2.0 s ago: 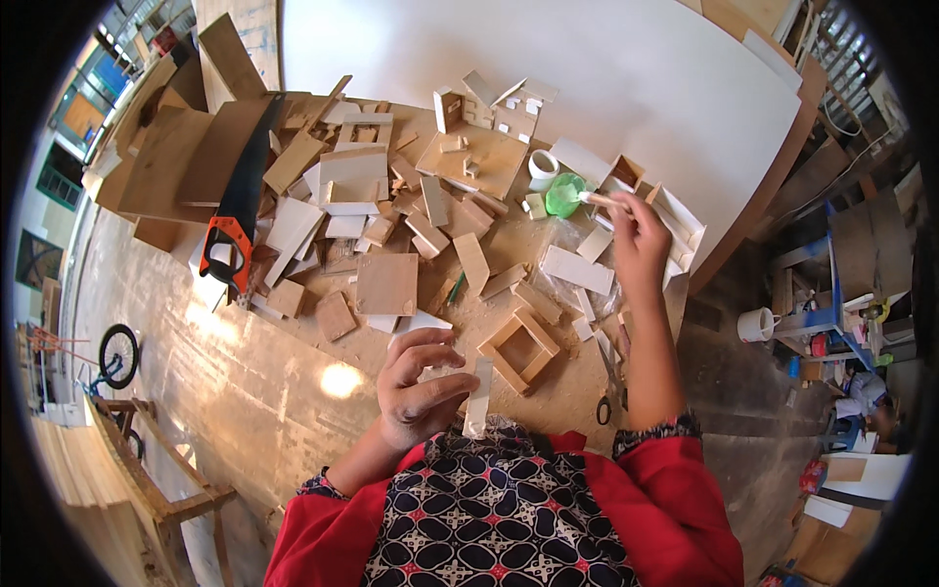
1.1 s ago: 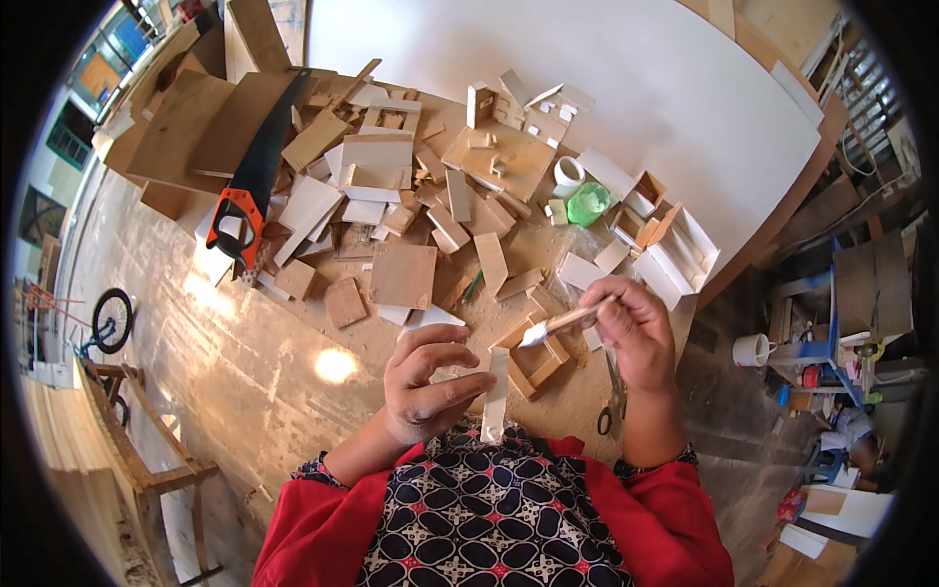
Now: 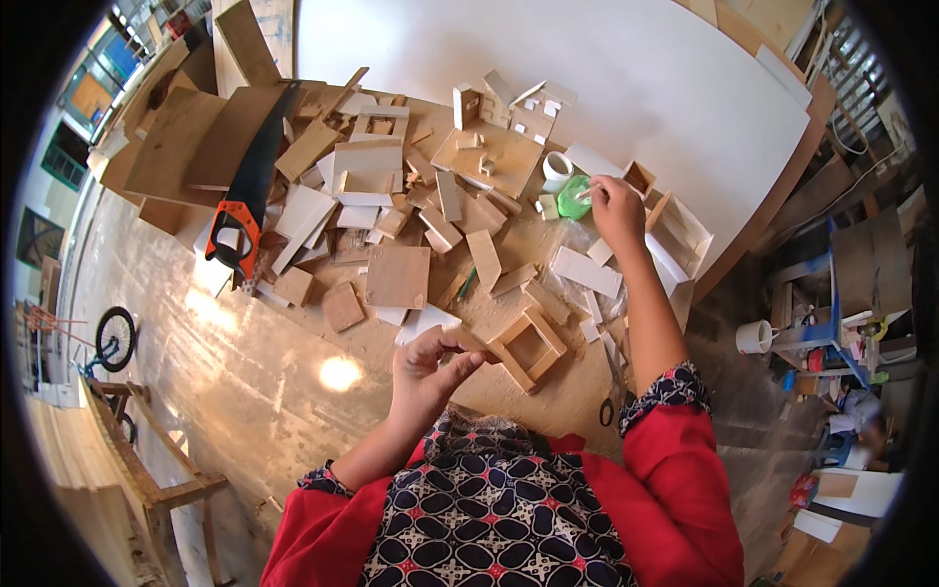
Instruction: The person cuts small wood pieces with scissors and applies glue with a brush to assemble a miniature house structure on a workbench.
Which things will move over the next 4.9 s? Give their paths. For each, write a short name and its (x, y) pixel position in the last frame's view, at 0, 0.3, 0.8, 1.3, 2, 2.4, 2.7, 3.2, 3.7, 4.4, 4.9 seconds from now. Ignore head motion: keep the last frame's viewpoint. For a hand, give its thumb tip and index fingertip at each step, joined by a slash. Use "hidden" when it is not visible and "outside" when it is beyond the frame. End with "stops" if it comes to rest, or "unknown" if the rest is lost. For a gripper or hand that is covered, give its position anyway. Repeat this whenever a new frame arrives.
thin pale wood strip: (472, 345) (474, 320) (512, 298) (533, 305) (539, 301) (535, 305) (535, 305) (534, 305) (534, 304) (540, 300) (564, 294)
left hand: (478, 356)/(474, 352) (480, 337)/(476, 337) (516, 314)/(509, 317) (522, 320)/(522, 323) (433, 334)/(427, 311) unknown
right hand: (593, 189)/(592, 180) (538, 260)/(540, 248) (537, 322)/(537, 307) (546, 333)/(553, 313) (548, 326)/(542, 311) (534, 321)/(526, 311) (532, 322)/(524, 312) (532, 323)/(524, 310) (526, 322)/(521, 314) (557, 305)/(548, 294) (576, 308)/(569, 298)

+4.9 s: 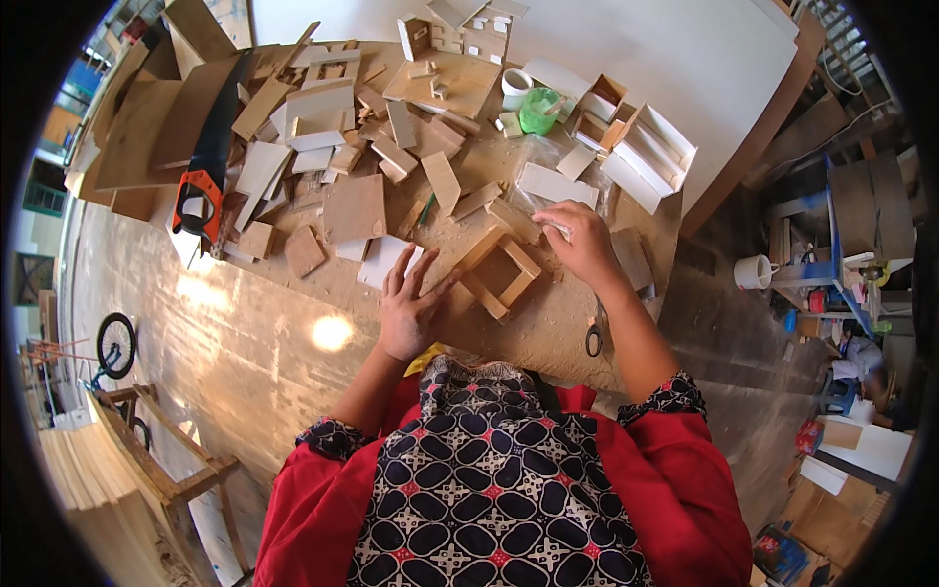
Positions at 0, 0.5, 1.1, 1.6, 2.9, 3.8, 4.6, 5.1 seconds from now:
thin pale wood strip: (536, 213) (531, 211) (532, 213) (510, 225) (529, 221) (528, 235) (558, 259) (563, 289)
left hand: (440, 301)/(458, 271) (439, 297)/(459, 271) (438, 298)/(457, 272) (438, 299)/(457, 272) (440, 298)/(446, 258) (439, 296)/(444, 255) (435, 288)/(436, 251) (408, 285)/(418, 253)
right hand: (550, 227)/(541, 217) (544, 230)/(538, 220) (543, 231)/(537, 221) (522, 245)/(514, 223) (546, 235)/(546, 224) (544, 250)/(544, 240) (568, 280)/(568, 270) (565, 301)/(561, 298)

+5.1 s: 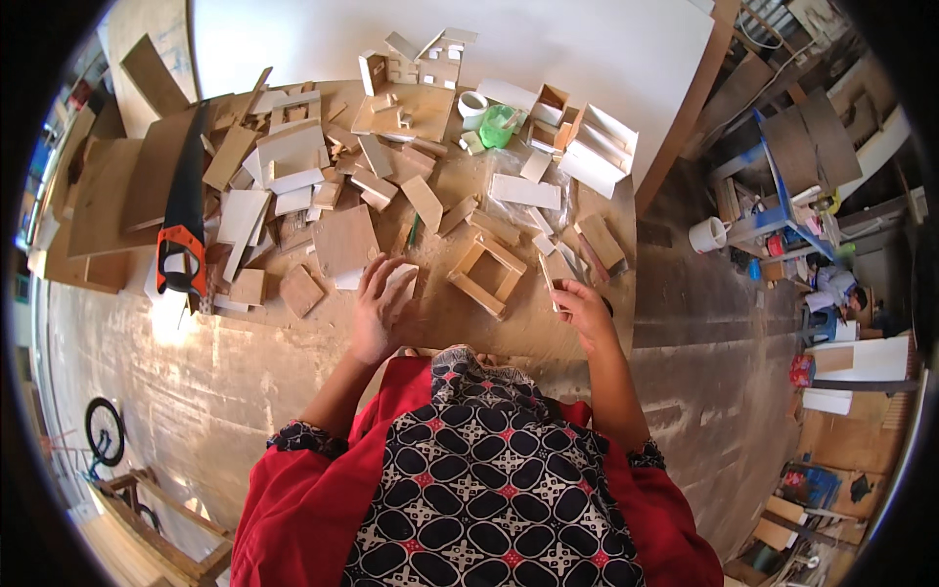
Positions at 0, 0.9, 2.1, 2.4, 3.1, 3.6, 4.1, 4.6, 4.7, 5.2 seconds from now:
thin pale wood strip: (549, 280) (578, 321) (572, 311) (571, 311) (563, 308) (561, 306) (528, 289) (518, 284) (519, 283) (476, 257)
left hand: (409, 303)/(415, 271) (499, 255)/(500, 249) (500, 253)/(503, 247) (500, 257)/(506, 249) (499, 256)/(509, 248) (500, 256)/(508, 248) (481, 234)/(491, 215) (426, 261)/(435, 247) (422, 263)/(431, 250) (422, 277)/(432, 260)
right hand: (553, 290)/(548, 289) (578, 328)/(573, 321) (572, 319)/(568, 317) (571, 320)/(567, 318) (562, 318)/(561, 314) (559, 317)/(557, 314) (525, 301)/(531, 300) (512, 293)/(524, 296) (512, 292)/(524, 293) (478, 271)/(507, 260)

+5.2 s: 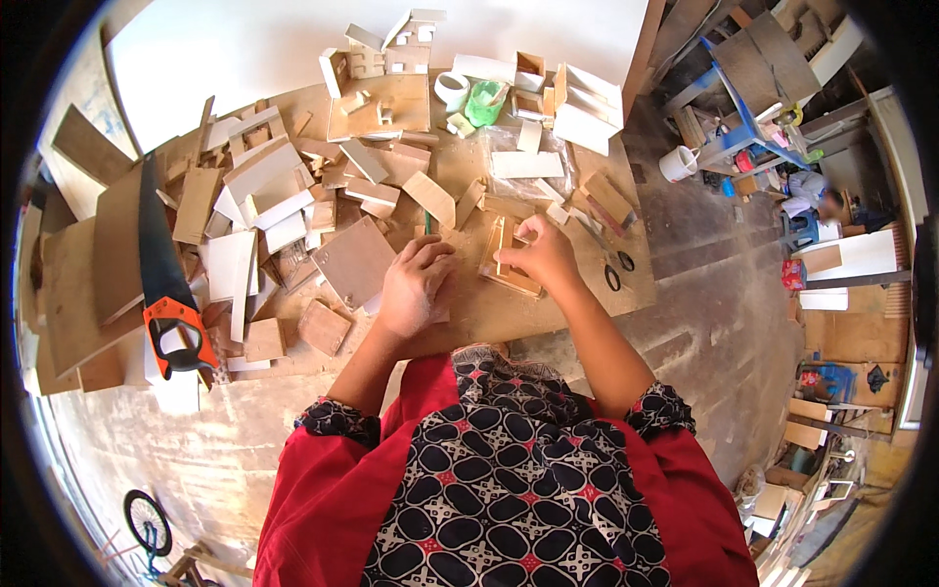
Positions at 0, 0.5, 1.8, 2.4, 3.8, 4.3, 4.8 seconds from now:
left hand: (447, 278)/(454, 258) (448, 279)/(454, 258) (457, 294)/(475, 270) (444, 298)/(455, 276) (511, 309)/(522, 294) (498, 380)/(495, 371) (438, 389)/(435, 377)
right hand: (499, 257)/(522, 238) (491, 253)/(519, 240) (489, 255)/(512, 242) (529, 233)/(538, 229) (591, 202)/(606, 178) (597, 184)/(601, 172) (514, 216)/(510, 210)

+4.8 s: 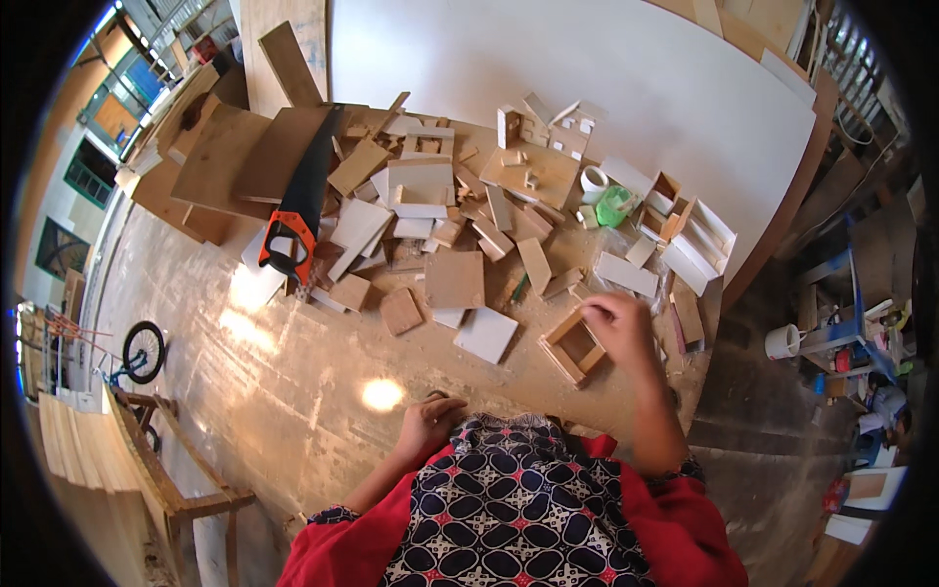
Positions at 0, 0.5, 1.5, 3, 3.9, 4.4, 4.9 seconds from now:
small narrow wood offcut: (577, 295) (554, 305) (506, 325) (542, 229) hidden hidden hidden
left hand: (456, 413)/(460, 403) (361, 361)/(370, 357) (495, 333)/(503, 343) (394, 351)/(403, 351) (401, 346)/(410, 345) (432, 358)/(440, 356) (405, 367)/(415, 366)
right hand: (591, 308)/(590, 301) (527, 295)/(528, 289) (514, 324)/(515, 310) (556, 244)/(563, 242) (638, 313)/(643, 308) (581, 281)/(582, 273) (567, 278)/(562, 273)

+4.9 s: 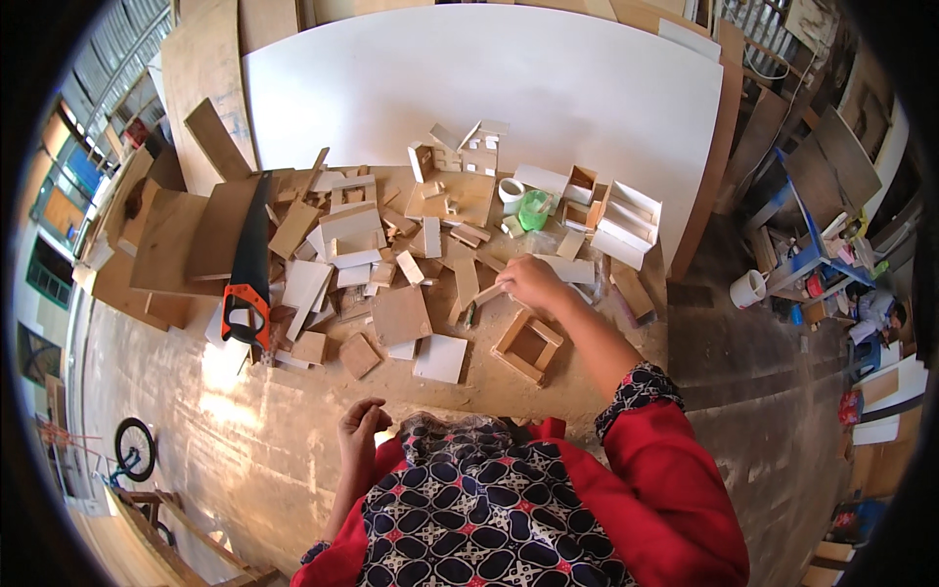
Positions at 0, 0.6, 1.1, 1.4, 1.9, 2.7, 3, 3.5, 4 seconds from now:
flat tan wood strip: (490, 292) (541, 314) (537, 324) (538, 324) (537, 323) (545, 330) (538, 324) stops
right hand: (506, 288)/(500, 285) (554, 317)/(551, 311) (551, 328)/(549, 323) (551, 326)/(552, 323) (546, 339)/(551, 320) (562, 330)/(567, 315) (551, 341)/(556, 324) stops

